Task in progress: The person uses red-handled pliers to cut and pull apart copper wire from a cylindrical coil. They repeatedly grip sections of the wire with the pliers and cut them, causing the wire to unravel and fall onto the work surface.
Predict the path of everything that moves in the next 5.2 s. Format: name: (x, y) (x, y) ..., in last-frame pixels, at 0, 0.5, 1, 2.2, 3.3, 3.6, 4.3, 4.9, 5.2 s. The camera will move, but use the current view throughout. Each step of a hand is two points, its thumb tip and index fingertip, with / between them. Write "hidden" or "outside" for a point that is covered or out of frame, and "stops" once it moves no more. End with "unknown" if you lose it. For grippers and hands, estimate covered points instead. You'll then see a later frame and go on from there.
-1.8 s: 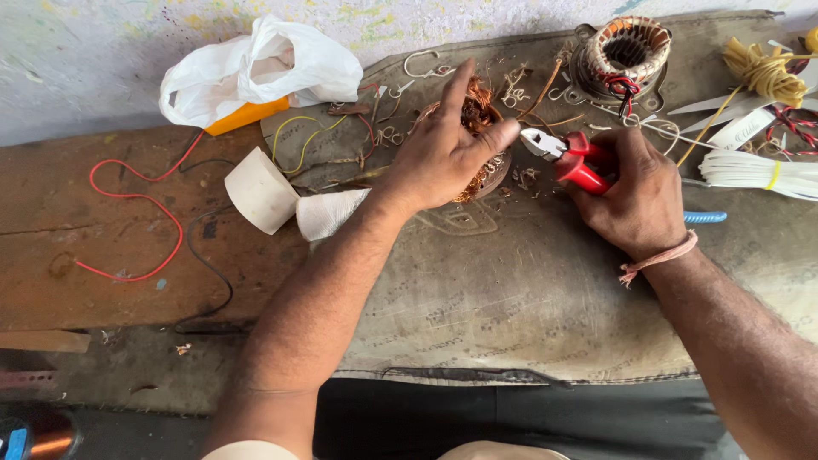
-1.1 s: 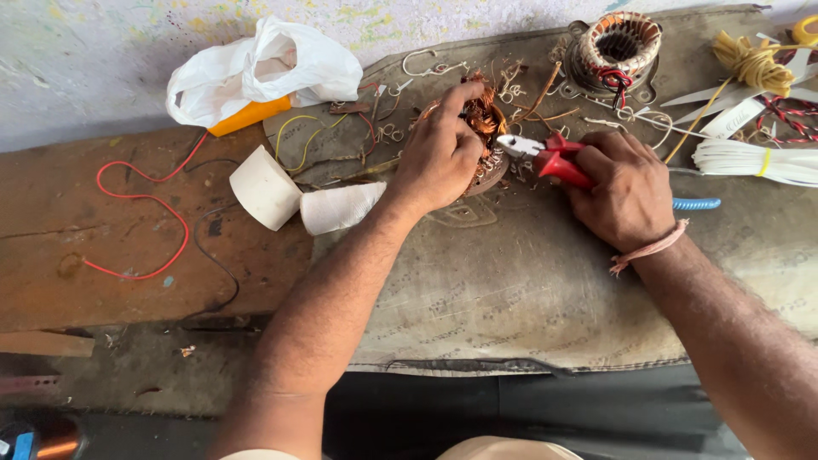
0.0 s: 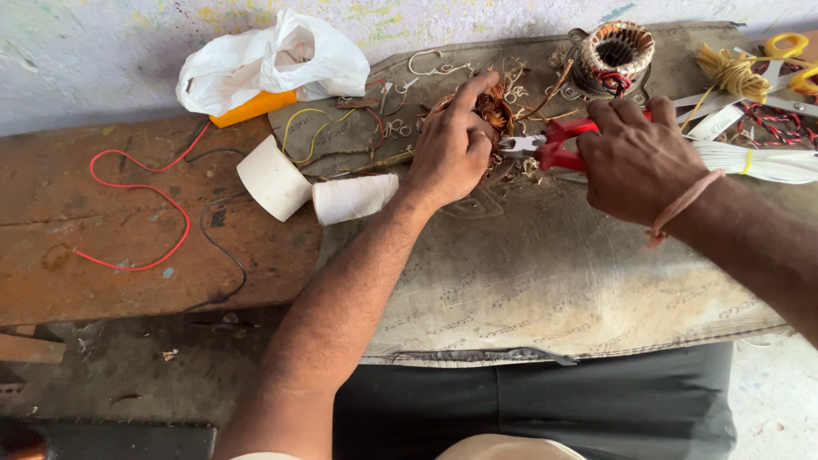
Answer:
red-handled pliers: (552, 144) (536, 133) (543, 139) (545, 156) (590, 121) (590, 122) (583, 129) (581, 131) (578, 133)
left hand: (476, 131)/(491, 70) (476, 132)/(484, 61) (475, 134)/(489, 64) (484, 139)/(509, 98) (503, 148)/(526, 59) (519, 142)/(513, 40) (500, 121)/(492, 68) (466, 100)/(485, 66) (500, 132)/(480, 59)
right hand: (597, 172)/(605, 158) (578, 158)/(564, 127) (576, 147)/(582, 119) (567, 179)/(568, 152) (586, 146)/(597, 125) (584, 147)/(597, 128) (580, 153)/(597, 133) (581, 156)/(596, 137) (579, 159)/(594, 140)

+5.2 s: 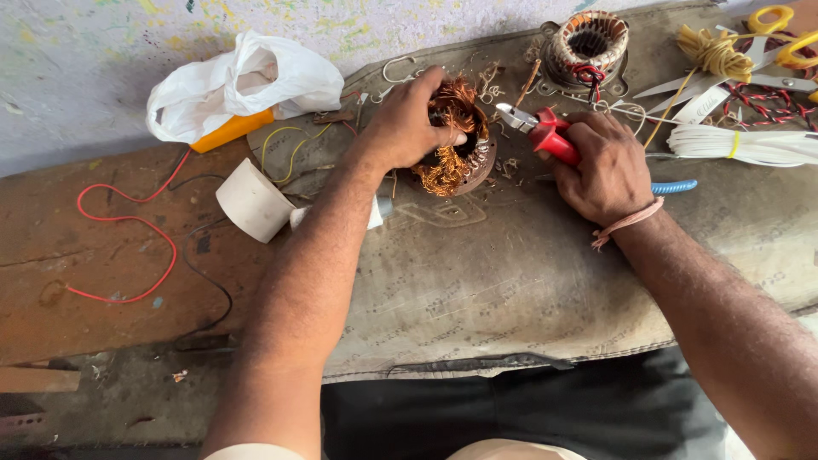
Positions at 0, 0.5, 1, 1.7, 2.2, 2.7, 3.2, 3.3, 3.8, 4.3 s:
left hand: (467, 137)/(440, 65) (466, 129)/(449, 80) (463, 114)/(460, 89) (456, 110)/(450, 74) (477, 134)/(458, 76) (476, 119)/(460, 71) (477, 127)/(458, 80) (477, 128)/(458, 80) (480, 128)/(461, 81) (480, 129)/(465, 94)
right hand: (546, 157)/(560, 137) (553, 168)/(560, 142) (551, 169)/(561, 144) (553, 173)/(559, 146) (546, 163)/(562, 143) (567, 169)/(566, 141) (565, 181)/(579, 152) (566, 187)/(578, 155) (564, 159)/(573, 142) (565, 164)/(545, 122)

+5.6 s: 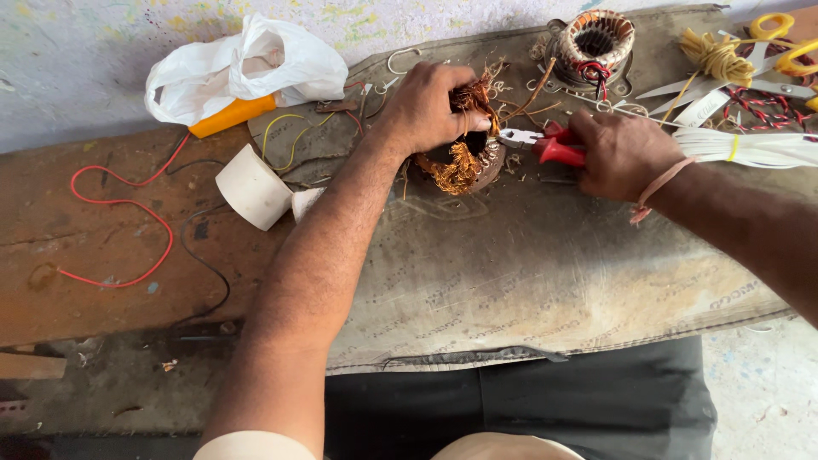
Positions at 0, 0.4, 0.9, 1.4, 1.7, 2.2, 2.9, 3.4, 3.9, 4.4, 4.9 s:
red-handled pliers: (548, 144) (554, 141) (579, 121) (565, 125) (553, 141) (549, 140) (547, 144) (547, 139) (551, 144) (550, 142) (555, 129)
left hand: (486, 126)/(471, 96) (490, 128)/(480, 92) (506, 150)/(484, 70) (503, 129)/(477, 91) (503, 114)/(479, 77) (502, 105)/(484, 86) (501, 104)/(482, 79) stops
right hand: (581, 168)/(580, 132) (572, 151)/(576, 126) (578, 136)/(597, 113) (570, 141)/(598, 113) (574, 165)/(583, 145) (578, 169)/(578, 139) (575, 166)/(564, 137) (560, 157)/(570, 112) (582, 165)/(585, 137) (583, 173)/(586, 127) (574, 139)/(587, 111)

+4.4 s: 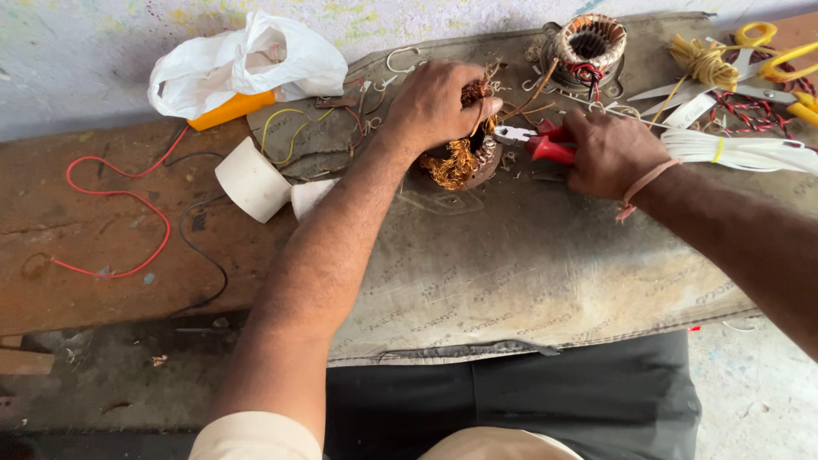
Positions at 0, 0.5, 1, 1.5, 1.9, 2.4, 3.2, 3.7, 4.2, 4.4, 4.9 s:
red-handled pliers: (543, 142) (548, 129) (542, 146) (546, 146) (574, 108) (578, 129) (557, 151) (545, 144) (549, 147) (545, 148) (540, 155)
left hand: (496, 106)/(478, 82) (500, 108)/(481, 79) (505, 109)/(486, 77) (502, 114)/(480, 82) (496, 114)/(480, 95) (498, 144)/(483, 93) (505, 115)/(496, 89) (511, 112)/(496, 91) (510, 113)/(488, 83) (510, 113)/(486, 83) (511, 111)/(480, 79)
right hand: (575, 172)/(577, 128) (566, 138)/(579, 112) (570, 177)/(577, 138) (552, 167)/(564, 140) (571, 138)/(577, 122) (571, 154)/(578, 128) (568, 165)/(576, 141) (572, 170)/(580, 142) (576, 184)/(594, 161) (570, 182)/(587, 159) (556, 184)/(568, 163)

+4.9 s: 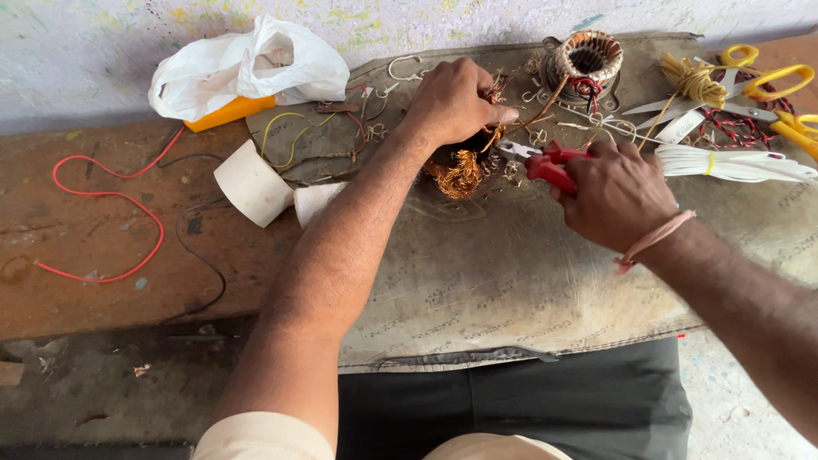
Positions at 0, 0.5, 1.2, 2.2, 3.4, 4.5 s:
red-handled pliers: (543, 162) (540, 155) (540, 146) (574, 120) (543, 148) (528, 152)
left hand: (514, 118)/(483, 85) (513, 114)/(484, 84) (506, 112)/(481, 91) (499, 149)/(481, 94) (481, 134)/(471, 95) (490, 127)/(476, 92)
right hand: (559, 191)/(570, 170) (548, 179)/(569, 154) (574, 169)/(576, 132) (565, 146)/(580, 127) (565, 162)/(569, 147) (542, 191)/(542, 166)

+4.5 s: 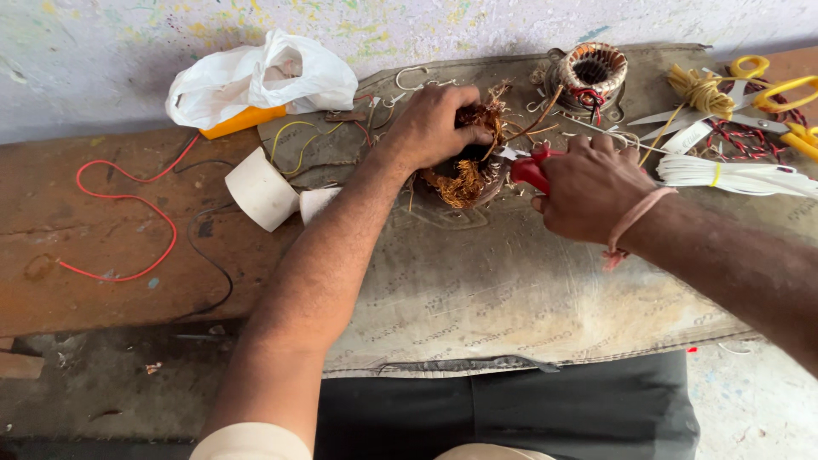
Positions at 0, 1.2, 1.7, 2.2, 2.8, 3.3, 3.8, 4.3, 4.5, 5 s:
red-handled pliers: (532, 165) (543, 160) (580, 125) (557, 151) (541, 168) stops
left hand: (495, 139)/(482, 104) (491, 139)/(476, 115) (487, 144)/(471, 109) (509, 153)/(480, 117) (488, 114)/(474, 105) (491, 105)/(478, 106) (487, 141)/(461, 113) (505, 143)/(465, 112) (501, 124)/(474, 94) (485, 107)/(473, 98)
right hand: (545, 204)/(546, 179) (568, 178)/(574, 153) (578, 156)/(587, 139) (565, 169)/(581, 142) (559, 180)/(582, 152) (561, 179)/(577, 153) (558, 180)/(576, 155) stops

